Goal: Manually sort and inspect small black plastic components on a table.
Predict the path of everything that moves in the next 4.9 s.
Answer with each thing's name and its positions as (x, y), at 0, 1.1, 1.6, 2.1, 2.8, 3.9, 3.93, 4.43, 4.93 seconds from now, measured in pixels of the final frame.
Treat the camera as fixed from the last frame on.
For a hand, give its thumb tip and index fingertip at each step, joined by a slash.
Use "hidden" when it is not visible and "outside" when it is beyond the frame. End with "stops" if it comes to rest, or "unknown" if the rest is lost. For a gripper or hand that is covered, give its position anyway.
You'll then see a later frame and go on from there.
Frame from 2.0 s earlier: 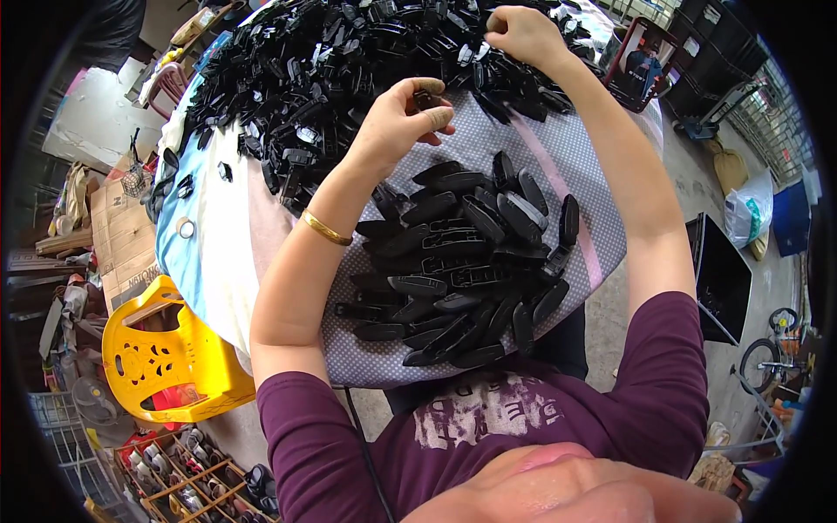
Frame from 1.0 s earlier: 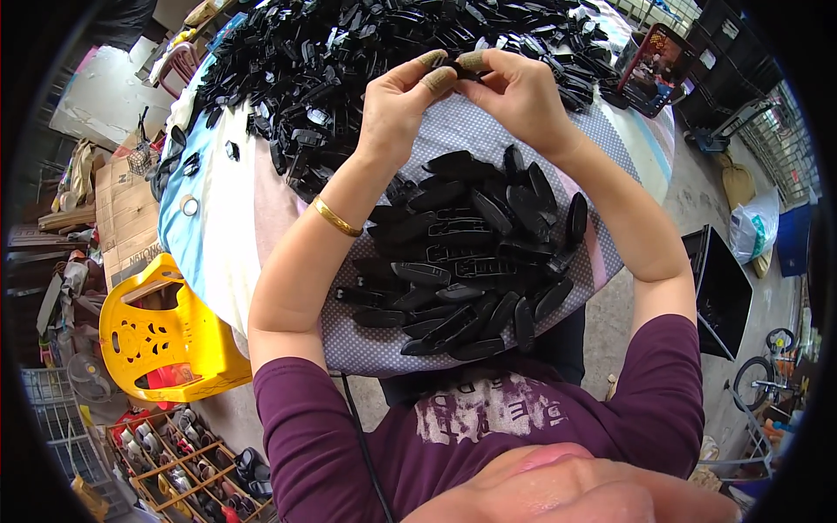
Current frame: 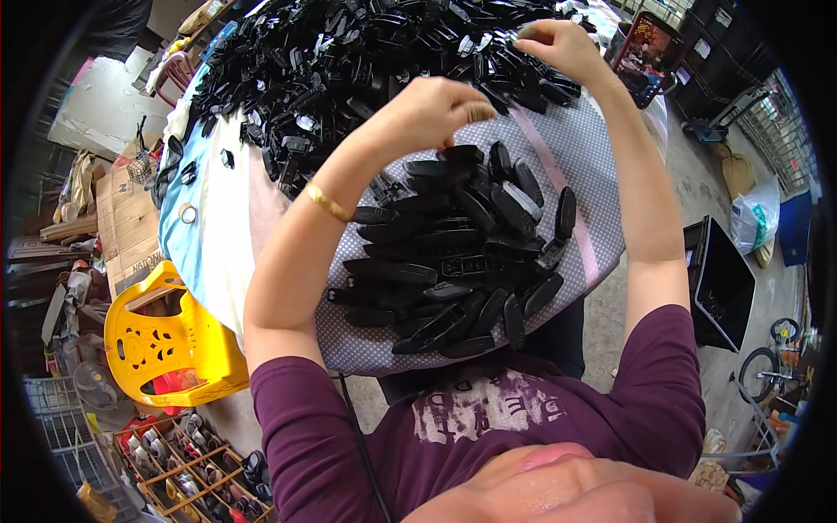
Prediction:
black plastic clip piece: hidden (431, 98) (428, 83) (427, 87) (433, 78) hidden hidden hidden hidden
black plastic clip piece: hidden hidden hidden hidden hidden hidden hidden (475, 73) (424, 75)
left hand: (487, 125)/(483, 111) (431, 92)/(437, 93) (428, 86)/(438, 76) (411, 82)/(422, 70) (421, 83)/(425, 65) (501, 176)/(512, 141) (508, 161)/(511, 129) (464, 92)/(468, 76) (418, 78)/(422, 62)
right hand: (520, 46)/(521, 39) (517, 43)/(518, 39) (491, 37)/(495, 26) (444, 62)/(430, 53) (436, 65)/(432, 66) (500, 61)/(504, 41) (502, 62)/(504, 42) (486, 44)/(486, 35) (432, 85)/(423, 52)

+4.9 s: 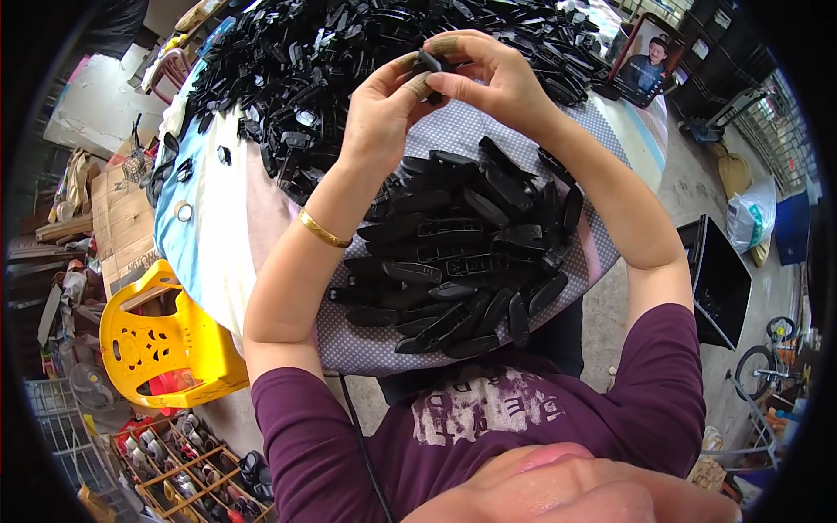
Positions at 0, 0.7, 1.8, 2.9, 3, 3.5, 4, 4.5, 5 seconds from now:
black plastic clip piece: hidden hidden hidden (433, 64) (434, 62) (440, 67) (433, 65) (419, 53) hidden
left hand: (425, 74)/(428, 58) (423, 71)/(417, 50) (528, 109)/(540, 93) (437, 71)/(439, 57) (440, 71)/(441, 57) (433, 63)/(440, 47) (451, 76)/(441, 41) (401, 28)/(416, 26) (485, 72)/(485, 74)
right hand: (439, 81)/(430, 48) (440, 86)/(433, 57) (522, 63)/(525, 57) (454, 64)/(441, 56) (453, 65)/(443, 59) (437, 90)/(430, 85) (443, 88)/(423, 81) (444, 63)/(439, 34) (433, 87)/(401, 47)

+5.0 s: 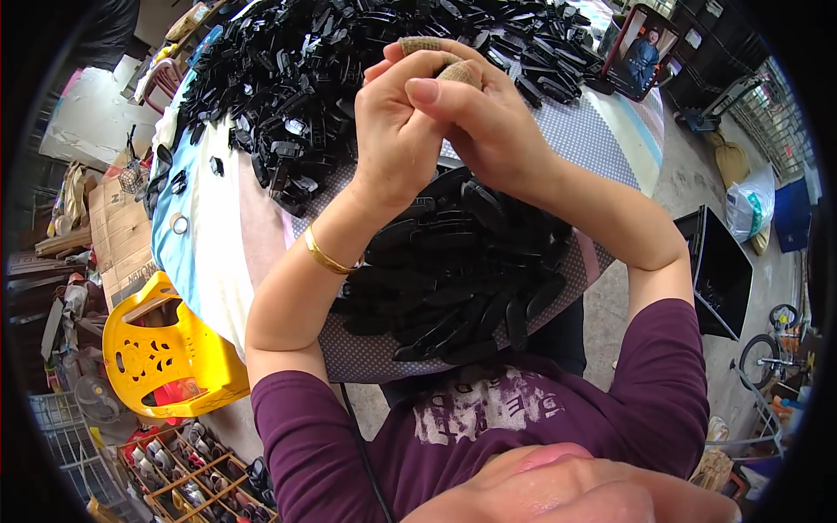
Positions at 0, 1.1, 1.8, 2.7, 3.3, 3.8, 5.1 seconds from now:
black plastic clip piece: hidden (465, 64) (420, 56) (421, 60) (451, 114) (454, 132) (454, 132)
left hand: (469, 72)/(470, 74) (470, 71)/(472, 61) (425, 68)/(421, 43) (401, 48)/(408, 35) (471, 111)/(470, 68) (465, 73)/(461, 58) (428, 77)/(426, 52)
right hand: (414, 91)/(383, 51) (481, 10)/(482, 2) (438, 69)/(425, 41) (425, 79)/(433, 41) (483, 46)/(474, 28) (493, 44)/(488, 15) (439, 77)/(428, 49)

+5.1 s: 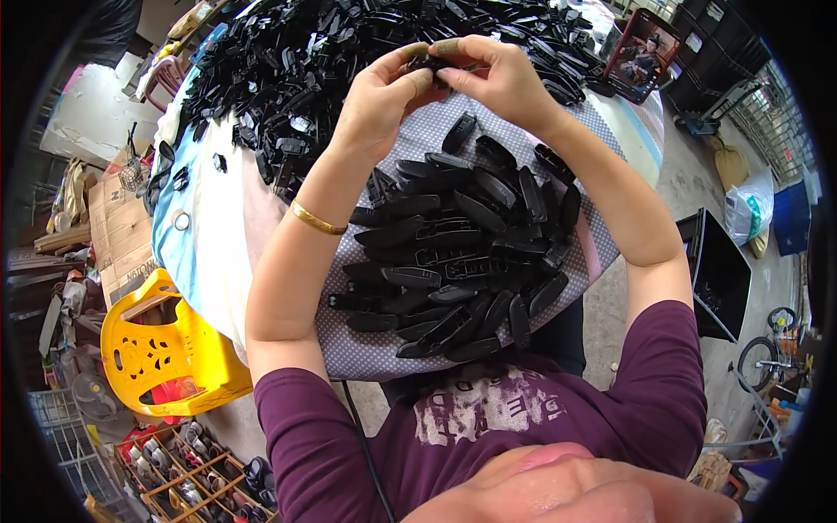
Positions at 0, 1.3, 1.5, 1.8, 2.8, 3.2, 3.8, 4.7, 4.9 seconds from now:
black plastic clip piece: (430, 68) (426, 71) (441, 107) (444, 105) (450, 100) hidden hidden hidden hidden
black plastic clip piece: hidden hidden hidden hidden hidden (459, 92) (434, 57) (435, 68) (437, 44)
left hand: (433, 77)/(431, 53) (411, 61)/(418, 43) (444, 86)/(449, 61) (485, 110)/(481, 92) (464, 38)/(445, 18) (455, 98)/(450, 83) (422, 61)/(422, 43) (428, 56)/(435, 38) (447, 58)/(443, 23)
right hand: (444, 78)/(433, 50) (429, 91)/(424, 75) (485, 42)/(471, 27) (476, 49)/(467, 21) (476, 29)/(448, 23) (467, 43)/(456, 27) (442, 73)/(437, 49) (431, 93)/(426, 78) (437, 77)/(420, 58)

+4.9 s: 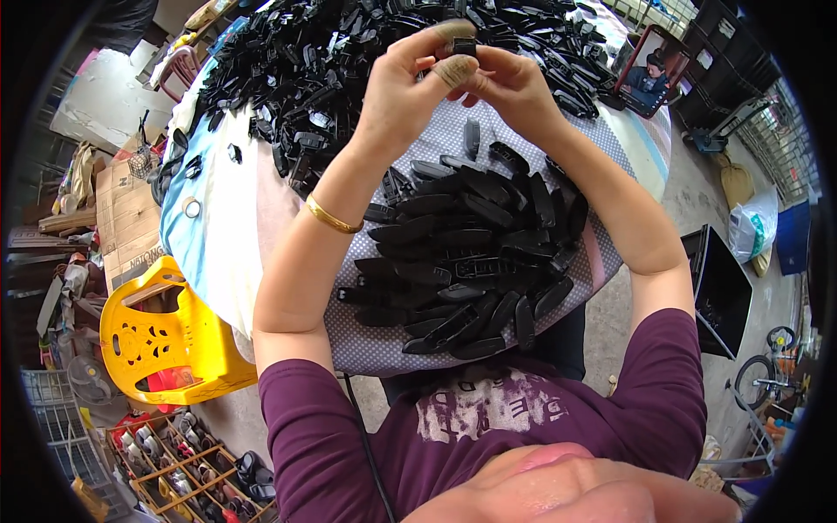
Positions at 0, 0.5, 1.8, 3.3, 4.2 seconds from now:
black plastic clip piece: (459, 50) (462, 67) hidden hidden hidden
left hand: (469, 64)/(466, 30) (491, 78)/(483, 61) (455, 93)/(461, 103) (438, 89)/(437, 70) (428, 79)/(428, 61)
right hand: (458, 81)/(442, 63) (452, 117)/(443, 16) (454, 98)/(450, 78) (518, 41)/(517, 24) (443, 83)/(443, 72)

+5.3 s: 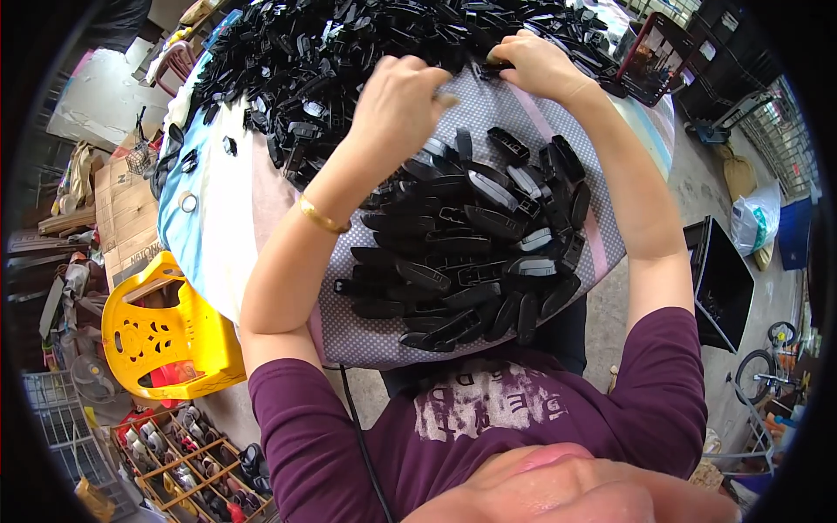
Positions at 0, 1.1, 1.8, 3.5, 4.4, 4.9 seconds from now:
black plastic clip piece: hidden (421, 65) (438, 64) hidden hidden hidden
left hand: (456, 105)/(445, 86) (430, 74)/(423, 46) (431, 68)/(426, 49) (506, 193)/(519, 154) (436, 87)/(433, 64) (425, 68)/(422, 38)
right hand: (507, 73)/(496, 57) (442, 64)/(428, 61) (451, 55)/(437, 55) (513, 28)/(509, 18) (487, 29)/outside (452, 68)/(444, 69)

